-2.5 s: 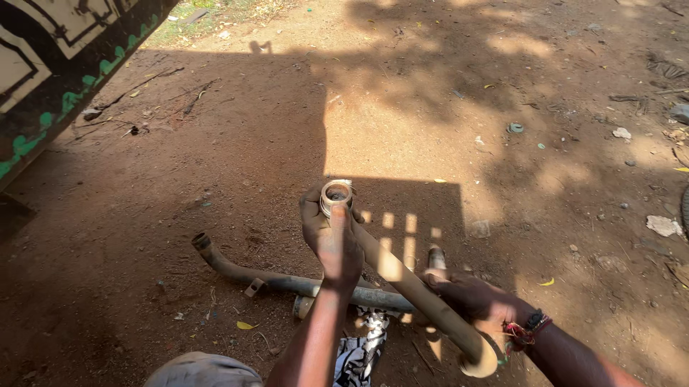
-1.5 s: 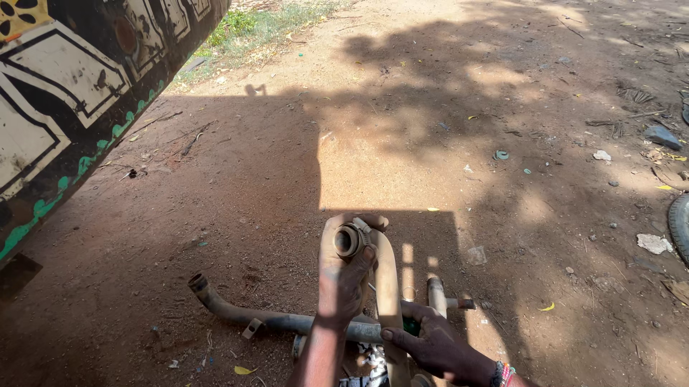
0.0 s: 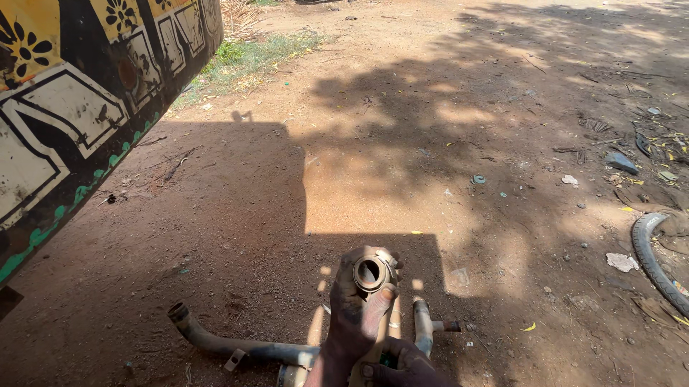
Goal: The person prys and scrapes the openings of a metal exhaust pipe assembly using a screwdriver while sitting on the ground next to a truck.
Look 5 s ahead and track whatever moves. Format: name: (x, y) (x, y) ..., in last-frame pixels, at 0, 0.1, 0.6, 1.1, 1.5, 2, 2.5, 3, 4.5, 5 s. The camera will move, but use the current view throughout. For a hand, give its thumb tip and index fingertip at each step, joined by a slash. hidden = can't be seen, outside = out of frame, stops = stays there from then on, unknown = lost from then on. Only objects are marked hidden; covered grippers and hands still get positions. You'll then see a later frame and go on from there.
dusty tan pipe with hose clamp: (375, 296) (374, 296) (367, 294) (357, 312) (348, 315) (345, 314) (346, 309) (353, 313) (371, 336) (366, 314)
green-handled screwdriver: (388, 358) (388, 358) (384, 359) (425, 268) (426, 276) (422, 279) (417, 282) (427, 289) (405, 291) (407, 293)
left hand: (390, 287)/(377, 254) (389, 288)/(376, 255) (379, 283)/(371, 258) (353, 271)/(349, 255) (341, 265)/(340, 250) (341, 267)/(341, 251) (336, 265)/(343, 254) (349, 266)/(347, 256) (388, 305)/(381, 265) (400, 286)/(375, 263)
right hand: (369, 367)/(368, 361) (370, 365)/(368, 358) (366, 366)/(361, 353) (446, 294)/(440, 262) (457, 304)/(446, 277) (454, 306)/(441, 279) (442, 297)/(440, 275) (440, 304)/(432, 276) (392, 315)/(377, 300) (391, 317)/(376, 301)

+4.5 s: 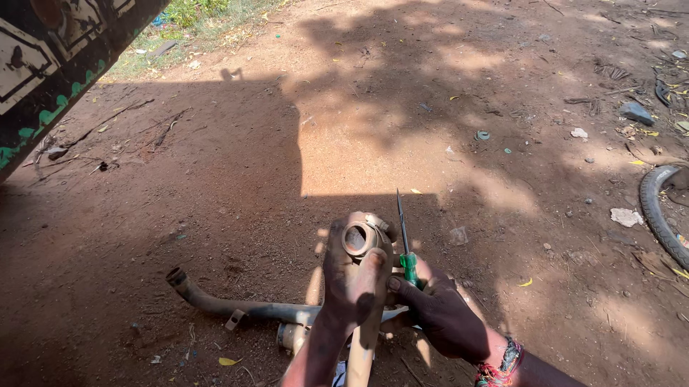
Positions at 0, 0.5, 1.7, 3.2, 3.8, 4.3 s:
dusty tan pipe with hose clamp: (371, 301) (366, 279) (356, 283) (354, 284) (350, 285) (348, 297)
green-handled screwdriver: (407, 256) (398, 261) (431, 242) (416, 248) (422, 256) (414, 258)
left hand: (389, 270)/(381, 229) (401, 251)/(375, 227) (371, 240)/(356, 213) (371, 240)/(358, 220) (369, 238)/(354, 219) (373, 245)/(359, 231)
right hand: (393, 280)/(379, 265) (392, 282)/(377, 266) (465, 261)/(456, 229) (457, 262)/(452, 230) (452, 264)/(454, 266) (452, 270)/(450, 242)

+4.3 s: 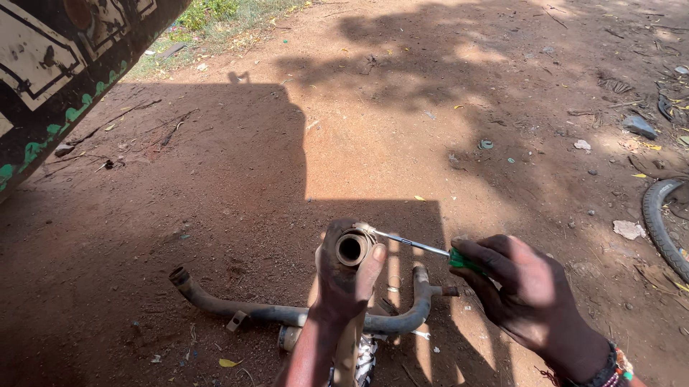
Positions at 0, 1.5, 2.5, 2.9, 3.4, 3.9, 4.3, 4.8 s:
dusty tan pipe with hose clamp: (355, 299) (374, 309) (358, 271) (366, 255) (359, 245) (359, 241) (342, 289) (329, 276)
green-handled screwdriver: (450, 255) (409, 262) (432, 306) outside stops
left hand: (381, 247)/(367, 234) (376, 261)/(365, 232) (357, 214)/(351, 202) (368, 207)/(363, 197) (389, 230)/(376, 218) (383, 230)/(370, 212) (355, 262)/(348, 233) (364, 269)/(348, 254)
right hand: (459, 275)/(459, 247) (392, 286)/(388, 293) (423, 327)/(429, 331) (413, 324)/(416, 319) (402, 349)/(405, 349) (360, 294)/(359, 292) (349, 305)/(350, 309) (339, 353)/(327, 337)

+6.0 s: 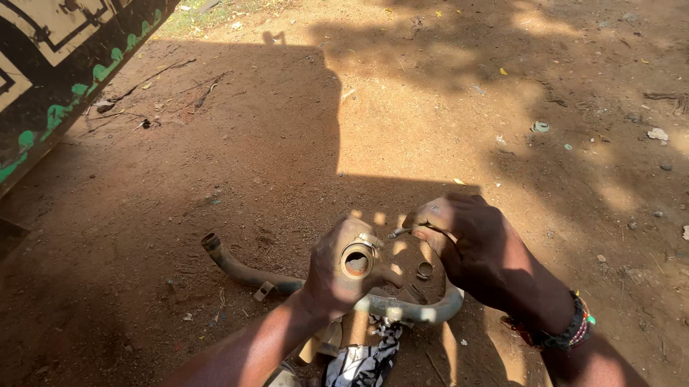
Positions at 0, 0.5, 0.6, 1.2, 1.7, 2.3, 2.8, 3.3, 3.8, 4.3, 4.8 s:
dusty tan pipe with hose clamp: (355, 267) (350, 267) (348, 266) (347, 266) (346, 265) (350, 269) (351, 270) (352, 271) (362, 279) (364, 283) (361, 289)
small open-ended steel wrench: (407, 228) (414, 233) (418, 229) (416, 235) (421, 237) (413, 237) (424, 231) (423, 237) (411, 242) (417, 250) (408, 241)
left hand: (404, 284)/(378, 246) (400, 276)/(373, 246) (399, 274)/(371, 247) (393, 271)/(368, 241) (393, 271)/(369, 241) (394, 275)/(367, 248) (396, 277)/(370, 250) (397, 282)/(369, 252) (402, 292)/(377, 253) (406, 298)/(379, 261) (403, 303)/(374, 272)
right hand: (438, 235)/(418, 225) (423, 225)/(412, 221) (424, 223)/(412, 220) (427, 231)/(421, 235) (421, 234)/(408, 228) (418, 244)/(405, 228) (412, 237)/(401, 235) (418, 240)/(413, 246) (410, 241)/(408, 256) (427, 241)/(420, 261) (424, 219)/(411, 249)

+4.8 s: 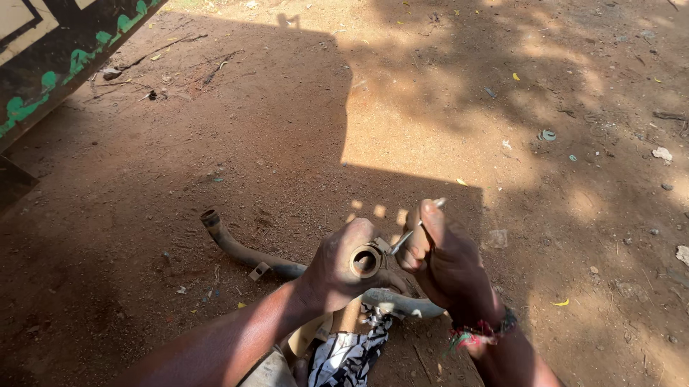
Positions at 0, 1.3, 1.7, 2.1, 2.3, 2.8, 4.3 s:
small open-ended steel wrench: (417, 227) (425, 226) (420, 251) (432, 228) (424, 223) (422, 245) (437, 220)
left hand: (404, 287)/(378, 254) (414, 282)/(391, 238) (409, 269)/(386, 241) (410, 288)/(388, 245) (407, 280)/(383, 244) (407, 281)/(384, 245) (403, 272)/(388, 230)
right hand: (435, 207)/(419, 235) (446, 203)/(432, 238) (413, 242)/(414, 246) (437, 215)/(426, 239) (431, 212)/(420, 235) (422, 227)/(414, 242) (450, 206)/(430, 231)

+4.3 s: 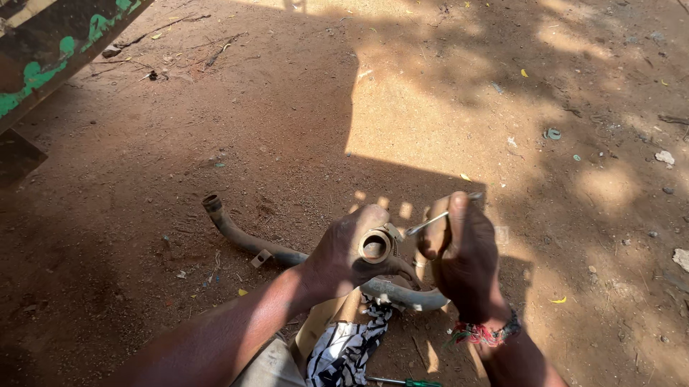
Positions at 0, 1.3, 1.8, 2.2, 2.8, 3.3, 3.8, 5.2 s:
dusty tan pipe with hose clamp: (372, 256) (369, 268) (370, 263) (365, 261) (365, 267) (363, 261) (365, 262) (356, 285)
small open-ended steel wrench: (440, 216) (409, 231) (428, 243) (427, 245) (410, 231) (416, 266) (415, 224) (389, 243)
left hand: (404, 268)/(389, 225) (402, 287)/(387, 244) (404, 275)/(386, 234) (406, 283)/(384, 235) (399, 290)/(385, 250) (398, 278)/(381, 236) (396, 280)/(383, 235) (407, 293)/(386, 242)
right hand: (454, 202)/(433, 227) (425, 206)/(409, 227) (427, 234)/(412, 240) (430, 235)/(414, 241) (406, 227)/(405, 230) (395, 256)/(403, 251) (421, 219)/(408, 238) (365, 283)/(358, 266)

